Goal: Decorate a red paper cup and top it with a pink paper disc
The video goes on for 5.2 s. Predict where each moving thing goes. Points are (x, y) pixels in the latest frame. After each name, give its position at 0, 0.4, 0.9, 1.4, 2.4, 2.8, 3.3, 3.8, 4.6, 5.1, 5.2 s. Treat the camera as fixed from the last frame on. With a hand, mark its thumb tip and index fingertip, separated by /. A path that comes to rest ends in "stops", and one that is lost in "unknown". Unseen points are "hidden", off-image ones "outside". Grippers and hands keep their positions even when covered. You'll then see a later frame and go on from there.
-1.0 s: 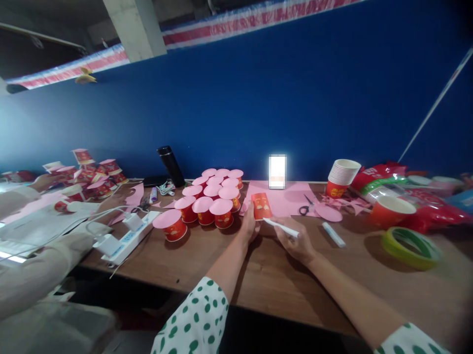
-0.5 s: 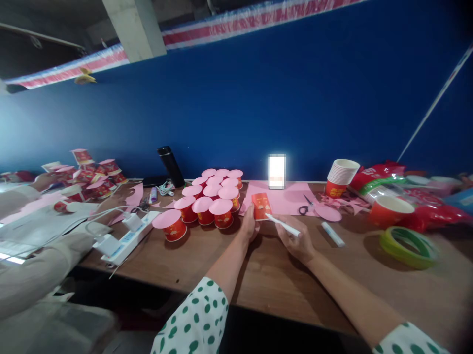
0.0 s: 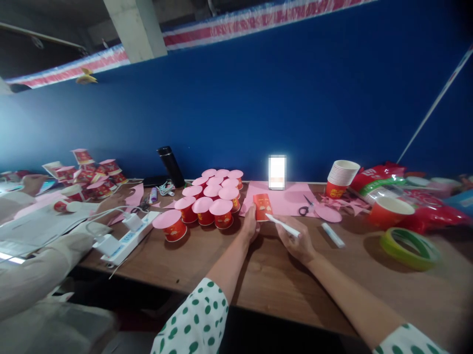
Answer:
right hand: (279, 225)/(272, 218) (278, 226)/(271, 218) (278, 227)/(270, 220) (280, 225)/(274, 219) (281, 225)/(276, 220) (282, 223)/(276, 218) (283, 222)/(277, 218) (282, 222)/(276, 218) (285, 220)/(283, 220) stops

